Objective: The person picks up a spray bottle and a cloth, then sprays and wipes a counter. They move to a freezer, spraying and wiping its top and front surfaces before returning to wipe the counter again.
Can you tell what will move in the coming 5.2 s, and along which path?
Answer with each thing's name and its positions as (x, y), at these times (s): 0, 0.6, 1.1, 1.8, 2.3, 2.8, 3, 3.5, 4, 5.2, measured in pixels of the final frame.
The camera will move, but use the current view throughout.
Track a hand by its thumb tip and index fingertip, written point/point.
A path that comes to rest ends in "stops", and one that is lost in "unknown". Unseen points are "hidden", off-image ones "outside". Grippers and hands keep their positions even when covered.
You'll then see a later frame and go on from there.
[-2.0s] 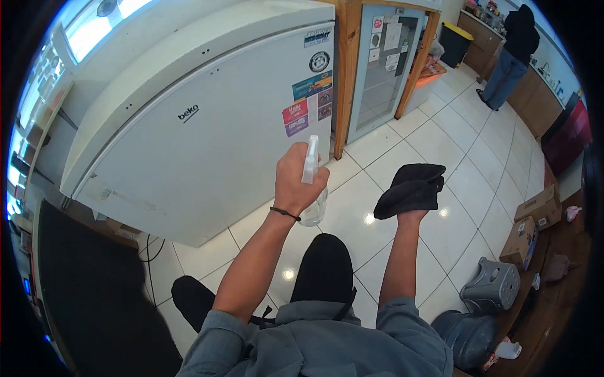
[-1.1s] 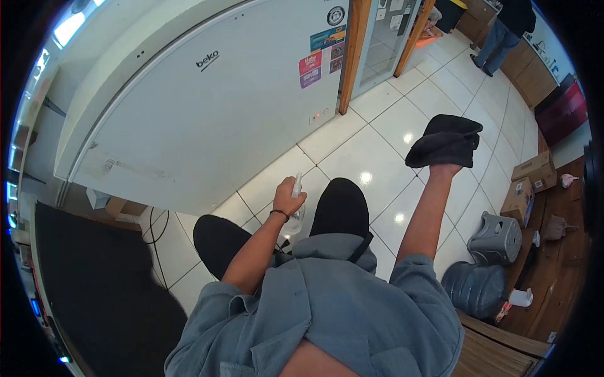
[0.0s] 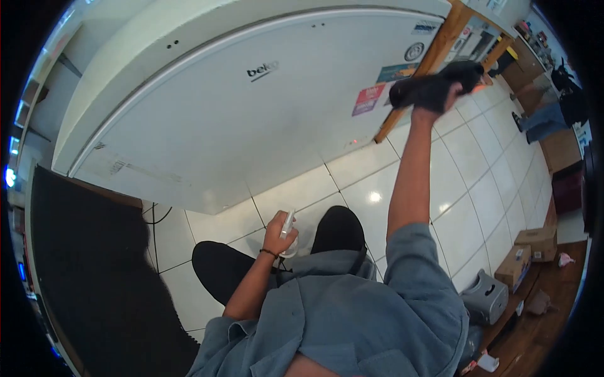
clear spray bottle: (288, 233) (267, 245) (265, 248) (266, 244) (250, 256) (264, 251) (263, 251) (247, 254) (246, 253) (270, 235)
black cloth: (434, 88) (223, 82) (274, 55) (377, 49) (227, 149) (383, 83) (388, 88) (280, 135) (264, 157) (324, 149)
left hand: (294, 230)/(292, 221) (272, 242)/(269, 234) (269, 243)/(267, 236) (268, 241)/(266, 233) (253, 253)/(249, 243) (264, 249)/(263, 240) (265, 249)/(261, 239) (249, 254)/(245, 244) (249, 252)/(243, 243) (270, 236)/(266, 226)
right hand: (455, 84)/(440, 73) (191, 115)/(187, 84) (250, 82)/(257, 46) (359, 50)/(389, 40) (217, 166)/(206, 157) (372, 80)/(392, 82) (381, 83)/(399, 86) (256, 146)/(279, 126) (245, 164)/(268, 149) (330, 141)/(330, 143)

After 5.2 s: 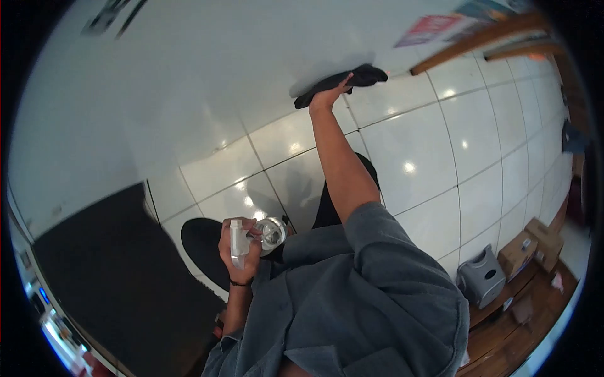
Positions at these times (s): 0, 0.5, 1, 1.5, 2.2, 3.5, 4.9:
clear spray bottle: (256, 238) (222, 243) (264, 228) (313, 203) (286, 212) (200, 275) (178, 300)
black cloth: (341, 83) (245, 130) (340, 91) (384, 77) (383, 78) (226, 106) (100, 121)
left hand: (257, 238)/(250, 225) (222, 242)/(215, 232) (262, 228)/(254, 214) (310, 205)/(303, 185) (284, 214)/(278, 199) (205, 273)/(195, 265) (178, 298)/(167, 292)
right hand: (351, 75)/(350, 73) (258, 108)/(237, 107) (362, 77)/(346, 63) (396, 72)/(385, 64) (401, 68)/(384, 54) (221, 126)/(206, 117) (120, 128)/(98, 130)

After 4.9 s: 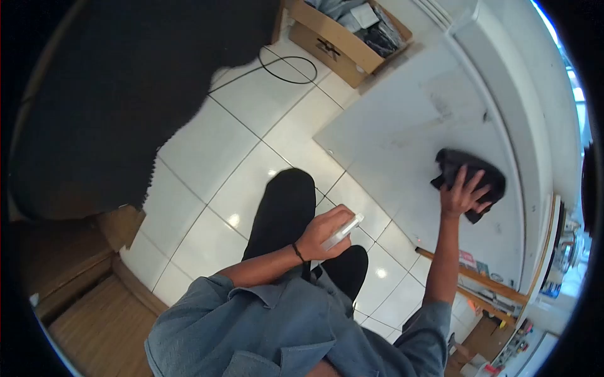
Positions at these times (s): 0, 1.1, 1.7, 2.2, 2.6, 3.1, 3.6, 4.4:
clear spray bottle: (340, 234) hidden (317, 7) (374, 25) (386, 15) (307, 84) (324, 60) (296, 56)
black cloth: (469, 181) (347, 54) (276, 199) (300, 180) (293, 182) (299, 166) outside (433, 37)
right hand: (454, 176)/(460, 164) (308, 28)/(324, 39) (288, 179)/(287, 185) (312, 164)/(314, 165) (313, 170)/(320, 170) (310, 161)/(322, 160) outside (402, 59)/(416, 26)

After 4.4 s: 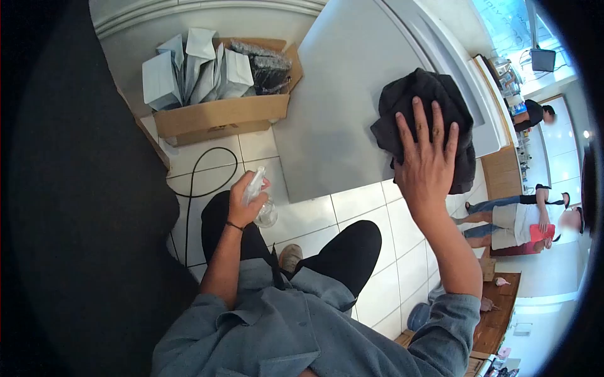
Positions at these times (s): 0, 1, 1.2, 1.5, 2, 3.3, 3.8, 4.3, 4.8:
clear spray bottle: (261, 198) (233, 153) (218, 154) (230, 148) (240, 153) (217, 142) (198, 146) stops
black cloth: (425, 124) (352, 2) outside (387, 47) (407, 127) (350, 151) (307, 118) (297, 144) (299, 196)
left hand: (262, 193)/(264, 181) (236, 150)/(235, 138) (220, 150)/(219, 140) (229, 144)/(229, 132) (239, 147)/(240, 137) (217, 140)/(217, 129) (200, 144)/(199, 136) (202, 142)/(202, 133) (198, 143)/(197, 133)
right hand: (406, 162)/(401, 116) (338, 14)/(337, 1) (338, 5)/outside (371, 64)/(367, 38) (389, 148)/(386, 108) (344, 167)/(334, 139) (303, 135)/(297, 119) (295, 160)/(290, 149) (297, 207)/(295, 195)

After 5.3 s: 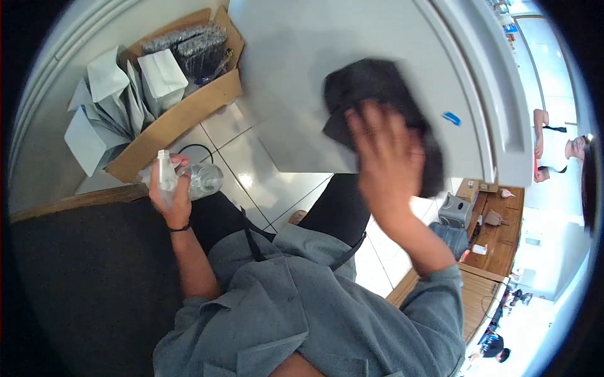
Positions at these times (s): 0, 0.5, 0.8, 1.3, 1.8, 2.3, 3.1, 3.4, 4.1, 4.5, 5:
clear spray bottle: (187, 178) (196, 199) (173, 201) (217, 200) (264, 257) hidden hidden hidden (536, 291) hidden hidden
black cloth: (379, 118) (307, 140) (282, 134) (411, 124) (563, 214) hidden outside outside (523, 91) (526, 70) (512, 61)
left hand: (182, 174)/(174, 157) (193, 196)/(186, 183) (168, 197)/(158, 183) (202, 196)/(189, 169) (273, 245)/(256, 225) unknown
right hand: (368, 150)/(356, 113) (309, 160)/(298, 138) (290, 150)/(278, 132) (385, 155)/(398, 121) (551, 204)/(579, 197) unknown

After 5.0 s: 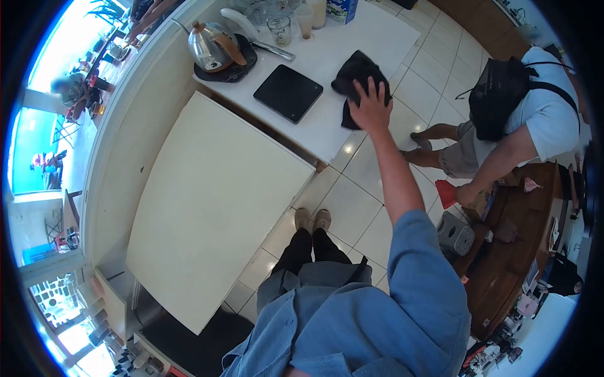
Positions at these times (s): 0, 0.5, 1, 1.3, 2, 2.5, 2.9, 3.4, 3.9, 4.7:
clear spray bottle: hidden hidden (275, 279) (287, 279) (319, 277) (314, 271) (311, 266) hidden hidden (321, 243)
black cloth: (361, 87) (349, 101) (372, 39) (348, 61) (358, 62) (388, 39) (384, 23) (392, 34) (360, 2) (391, 22)
left hand: (254, 297)/(250, 296) (259, 286)/(255, 285) (283, 275)/(279, 275) (316, 274)/(312, 275) (326, 269)/(322, 271) (320, 264)/(315, 266) (319, 254)/(314, 255) (309, 241)/(305, 241) (325, 217)/(319, 219) (330, 236)/(325, 237)
right hand: (350, 102)/(357, 81) (339, 124)/(341, 100) (367, 51)/(367, 37) (351, 83)/(342, 62) (368, 91)/(351, 70) (387, 61)/(380, 41) (379, 34)/(375, 18) (386, 47)/(383, 31) (358, 13)/(351, 1) (385, 33)/(381, 19)

